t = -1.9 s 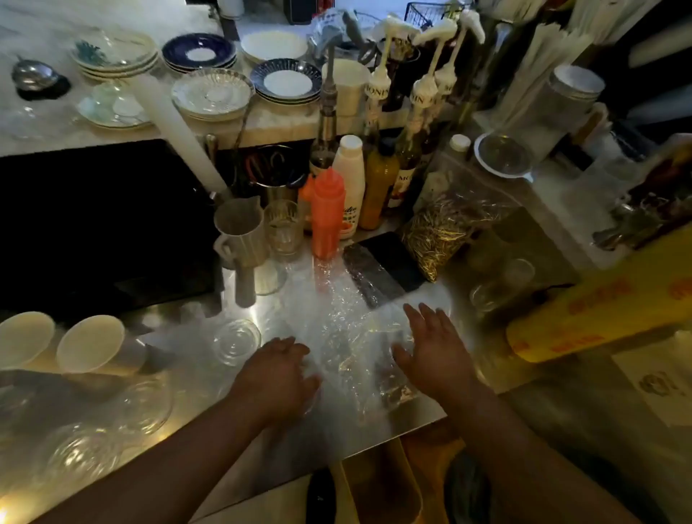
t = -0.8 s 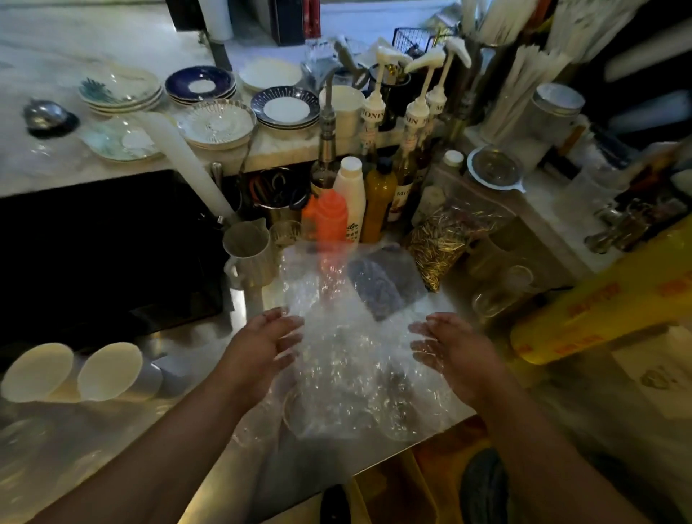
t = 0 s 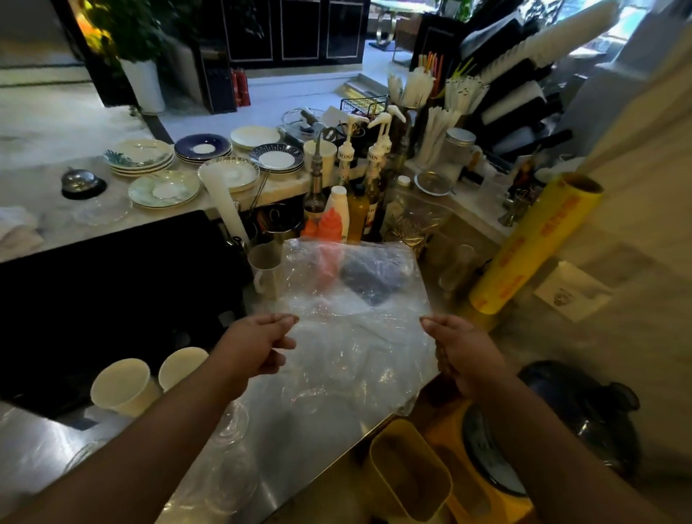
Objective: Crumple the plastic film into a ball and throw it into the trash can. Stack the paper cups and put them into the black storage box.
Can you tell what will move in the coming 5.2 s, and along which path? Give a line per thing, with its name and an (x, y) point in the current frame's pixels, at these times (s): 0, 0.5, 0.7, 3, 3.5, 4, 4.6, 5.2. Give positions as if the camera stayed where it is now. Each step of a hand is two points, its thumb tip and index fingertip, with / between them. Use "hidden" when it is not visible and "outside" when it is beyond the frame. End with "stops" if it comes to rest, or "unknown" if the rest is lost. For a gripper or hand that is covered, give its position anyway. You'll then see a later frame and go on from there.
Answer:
clear plastic film: (355, 322) (407, 324) (432, 330) hidden hidden hidden hidden hidden
left hand: (289, 319)/(295, 319) (344, 325)/(342, 329) (391, 323)/(392, 326) (418, 379)/(413, 355) (418, 422)/(411, 389) (338, 519)/(328, 496) outside outside
right hand: (427, 324)/(421, 324) (461, 342)/(470, 343) (449, 361)/(459, 321) unknown

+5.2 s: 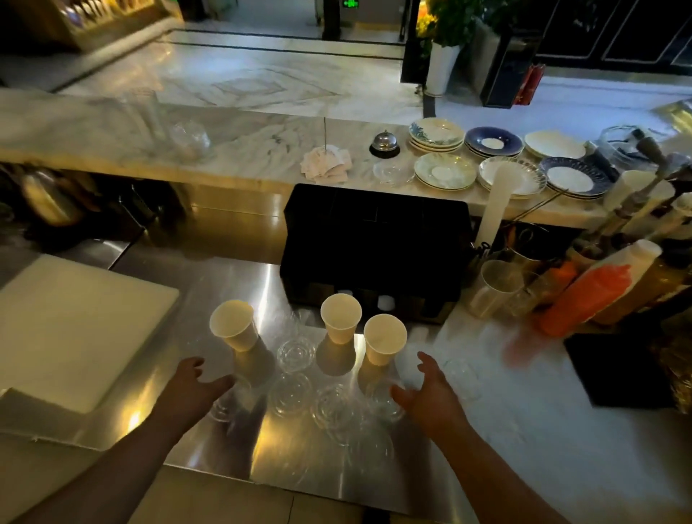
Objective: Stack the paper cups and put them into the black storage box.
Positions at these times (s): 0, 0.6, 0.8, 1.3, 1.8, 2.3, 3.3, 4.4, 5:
white paper cup: (235, 325) (232, 327) (231, 325) (240, 319) (258, 299) (232, 295) (236, 302) (296, 291) (320, 285)
white paper cup: (384, 339) (383, 337) (383, 335) (388, 327) (332, 245) (243, 263) (238, 292) (296, 283) (321, 277)
white paper cup: (341, 318) (341, 318) (341, 318) (341, 318) (341, 318) (341, 318) (341, 316) (319, 243) (322, 267)
left hand: (236, 379)/(202, 359) (249, 349)/(215, 328) (250, 341)/(220, 319) (261, 329)/(229, 305) (272, 317)/(250, 280) (252, 303)/(239, 272) (252, 312)/(228, 279) (320, 298)/(306, 269) (339, 295)/(318, 259)
right hand: (387, 385)/(418, 351) (371, 361)/(394, 324) (365, 358)/(389, 323) (368, 344)/(393, 317) (304, 275)/(337, 231) (214, 289)/(246, 241) (320, 331)/(351, 300) (301, 273)/(331, 226) (315, 305)/(333, 262)

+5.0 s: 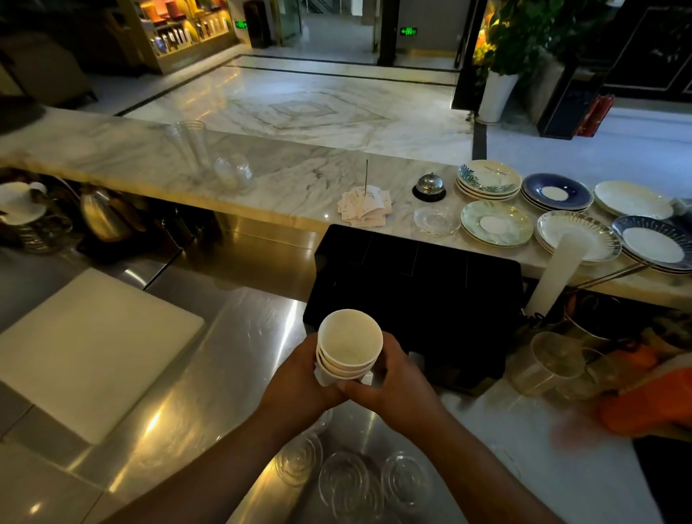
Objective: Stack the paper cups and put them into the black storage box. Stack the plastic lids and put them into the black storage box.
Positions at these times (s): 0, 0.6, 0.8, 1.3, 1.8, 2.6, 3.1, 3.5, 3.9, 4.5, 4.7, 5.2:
white paper cup: (346, 361) (336, 330) (331, 327) (333, 321) (331, 327) (349, 230) (351, 250) (348, 262) (345, 268) (341, 278) stops
white paper cup: (348, 350) (338, 320) (332, 317) (335, 311) (333, 316) (351, 215) (353, 239) (350, 250) (346, 258) (341, 272) stops
white paper cup: (350, 338) (337, 306) (331, 302) (333, 297) (331, 301) (351, 198) (353, 226) (351, 238) (347, 250) (341, 265) stops
left hand: (367, 383)/(347, 333) (339, 341)/(326, 295) (333, 336)/(320, 290) (330, 332)/(325, 286) (301, 289)/(315, 297) (322, 174)/(332, 207) (330, 208)/(335, 230) (332, 219)/(326, 237) (331, 233)/(321, 241) (320, 279)/(320, 254) (295, 329)/(292, 293) (228, 404)/(231, 385)
right hand: (338, 391)/(363, 333) (319, 335)/(342, 304) (341, 304)/(343, 305) (336, 296)/(337, 302) (332, 299)/(335, 300) (364, 186)/(360, 207) (364, 216)/(360, 233) (366, 233)/(369, 240) (366, 241)/(368, 247) (355, 274)/(366, 253) (339, 319)/(350, 283) (316, 432)/(332, 389)

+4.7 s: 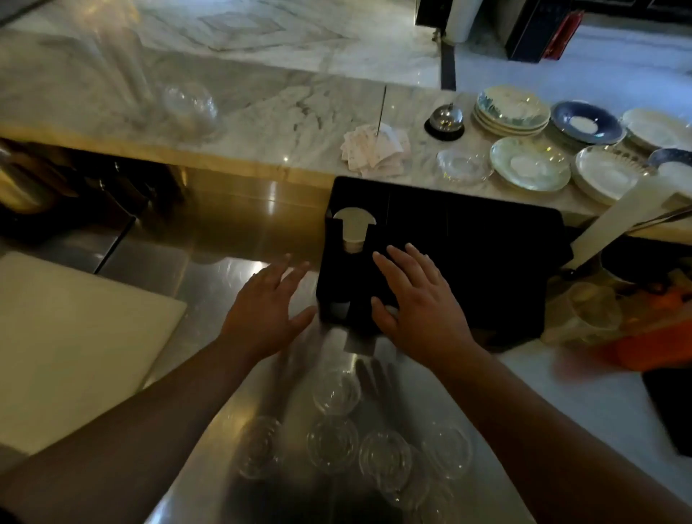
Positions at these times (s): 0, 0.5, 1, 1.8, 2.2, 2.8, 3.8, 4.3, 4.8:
clear plastic lid: (259, 446) (259, 446) (263, 433) (319, 424) (320, 420) (309, 406) (329, 383) (330, 396) (334, 399)
clear plastic lid: (332, 444) (332, 444) (332, 444) (332, 444) (331, 435) (318, 420) (332, 389) (333, 402) (338, 406)
clear plastic lid: (336, 392) (336, 392) (336, 392) (336, 392) (336, 392) (336, 392) (337, 392) (338, 407) (343, 413)
clear plastic lid: (446, 452) (445, 444) (445, 436) outside outside (415, 467) (402, 447) (374, 455) (421, 464)
clear plastic lid: (435, 508) (435, 508) (435, 508) (435, 508) outside (420, 478) (403, 450) (375, 460) (423, 469)
clear plastic lid: (403, 478) (403, 478) (403, 478) (403, 478) (403, 478) (403, 478) (403, 454) (377, 463) (424, 473)
clear plastic lid: (385, 459) (385, 459) (385, 459) (385, 459) (385, 459) (385, 459) (385, 459) (373, 465) (422, 472)
left hand: (313, 309)/(301, 266) (241, 398)/(238, 373) (270, 482)/(266, 420) (353, 488)/(330, 428) (366, 480)/(333, 425) (352, 453)/(327, 400) (352, 420)/(349, 368) (347, 433)/(340, 381) (363, 437)/(358, 383)
right hand: (373, 297)/(381, 252) (348, 414)/(357, 366) (423, 460)/(437, 410) outside/(443, 507) outside (421, 523)/(425, 452) (386, 481)/(403, 422) (368, 504)/(366, 436) (410, 506)/(421, 438)

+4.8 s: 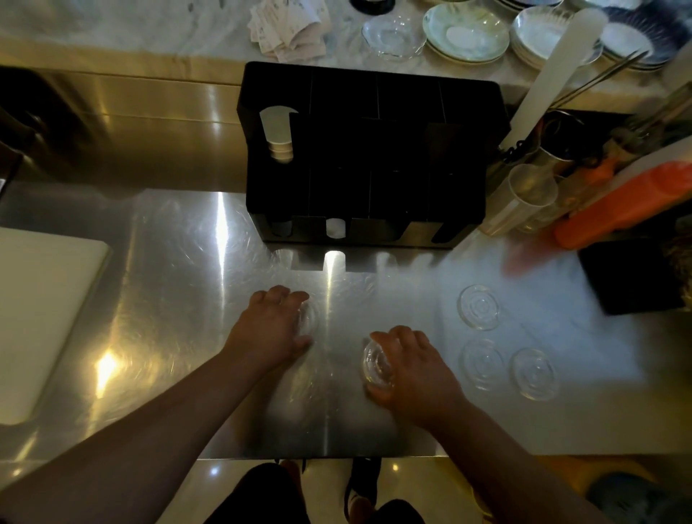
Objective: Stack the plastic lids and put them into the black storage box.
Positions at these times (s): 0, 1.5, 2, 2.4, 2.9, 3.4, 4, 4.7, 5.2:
clear plastic lid: (294, 320) (372, 354) (350, 359) (364, 358) (486, 360) (489, 365) (457, 360) (473, 347) (359, 302)
clear plastic lid: (294, 321) (360, 350) (344, 358) (356, 357) (468, 359) (469, 366) (443, 364) (458, 349) (348, 306)
clear plastic lid: (295, 322) (366, 353) (348, 360) (361, 359) (478, 361) (479, 367) (451, 363) (466, 349) (353, 305)
clear plastic lid: (382, 361) (464, 415) (461, 412) (522, 382) (541, 380) (539, 319) (465, 308) (534, 321) (471, 300)
clear plastic lid: (382, 362) (465, 417) (462, 413) (523, 383) (543, 381) (541, 320) (467, 309) (536, 321) (473, 301)
clear plastic lid: (381, 363) (450, 410) (453, 409) (510, 380) (521, 379) (516, 320) (452, 311) (515, 323) (458, 304)
clear plastic lid: (379, 364) (453, 412) (454, 411) (512, 381) (525, 380) (520, 321) (454, 311) (519, 324) (461, 305)
clear plastic lid: (479, 307) (479, 307) (479, 307) (479, 307) (479, 307) (479, 307) (454, 311) (520, 323) (461, 305)
clear plastic lid: (483, 363) (483, 363) (483, 363) (483, 363) (479, 362) (478, 368) (450, 364) (466, 350) (354, 307)
clear plastic lid: (533, 374) (533, 374) (533, 374) (531, 377) (529, 382) (525, 321) (458, 311) (523, 323) (464, 304)
left hand: (316, 339)/(307, 292) (359, 381)/(400, 336) (350, 378)/(381, 344) (373, 383)/(391, 337) (501, 381)/(513, 339) (497, 390)/(500, 349) (466, 380)/(468, 331) (486, 373)/(486, 328) (376, 321)/(364, 275)
right hand: (366, 390)/(374, 331) (457, 447)/(451, 385) (442, 431)/(450, 379) (501, 403)/(524, 350) (526, 399)/(532, 350) (526, 342)/(528, 292) (457, 333)/(451, 285) (517, 345)/(524, 297) (455, 324)/(461, 272)

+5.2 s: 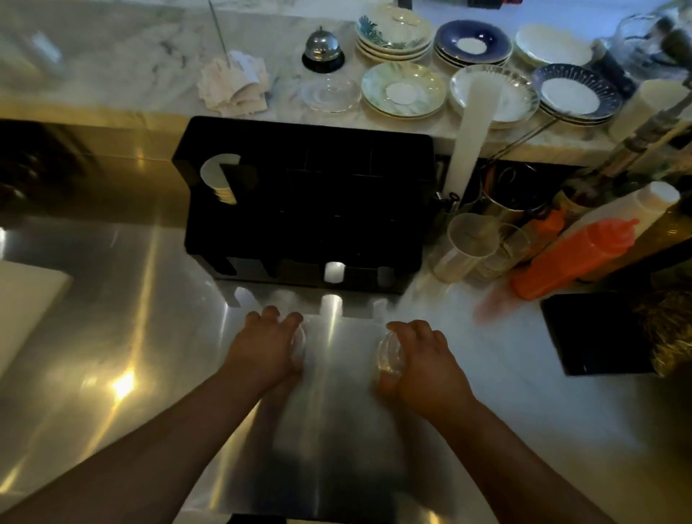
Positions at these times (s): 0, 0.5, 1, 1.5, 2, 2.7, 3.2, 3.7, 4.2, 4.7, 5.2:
clear plastic lid: (288, 346) (261, 352) (248, 357) (267, 345) (293, 338) (344, 319) (269, 296) (210, 234) (207, 221) (210, 228) (205, 238)
clear plastic lid: (288, 347) (261, 353) (248, 358) (267, 346) (293, 338) (344, 319) (269, 296) (210, 234) (207, 221) (210, 228) (205, 238)
clear plastic lid: (288, 348) (261, 354) (248, 359) (267, 347) (293, 339) (345, 321) (269, 297) (210, 235) (207, 222) (210, 229) (205, 239)
clear plastic lid: (396, 352) (286, 339) (254, 351) (267, 341) (293, 334) (344, 315) (268, 293) (208, 230) (206, 217) (209, 224) (205, 235)
clear plastic lid: (396, 353) (286, 340) (254, 353) (267, 342) (293, 335) (344, 316) (268, 294) (208, 231) (206, 219) (209, 225) (205, 236)
clear plastic lid: (395, 353) (285, 340) (253, 353) (267, 342) (293, 335) (344, 316) (268, 294) (208, 231) (206, 219) (209, 225) (205, 236)
clear plastic lid: (395, 354) (285, 341) (253, 354) (267, 343) (293, 336) (344, 317) (269, 295) (210, 233) (207, 220) (210, 227) (205, 237)
clear plastic lid: (394, 354) (286, 342) (255, 355) (268, 344) (294, 337) (344, 318) (269, 295) (210, 233) (208, 220) (210, 227) (205, 237)
clear plastic lid: (289, 349) (263, 355) (250, 360) (268, 348) (294, 340) (344, 322) (270, 299) (211, 237) (208, 224) (211, 230) (205, 240)
clear plastic lid: (395, 354) (285, 341) (253, 354) (266, 343) (293, 336) (344, 317) (268, 295) (209, 233) (207, 220) (210, 227) (205, 237)
left hand: (303, 367)/(298, 318) (237, 334)/(234, 322) (241, 328)/(250, 342) (251, 338)/(252, 336) (288, 373)/(315, 290) (360, 349)/(351, 267) (256, 288)/(249, 279) (196, 227)/(194, 225) (196, 211)/(183, 207) (203, 218)/(182, 211) (205, 262)/(202, 269)
right hand: (376, 377)/(390, 321) (256, 368)/(276, 309) (231, 378)/(258, 313) (265, 337)/(269, 342) (284, 320)/(286, 311) (324, 306)/(330, 291) (270, 292)/(265, 282) (206, 229)/(217, 223) (202, 219)/(208, 219) (207, 223)/(232, 205) (217, 254)/(222, 242)

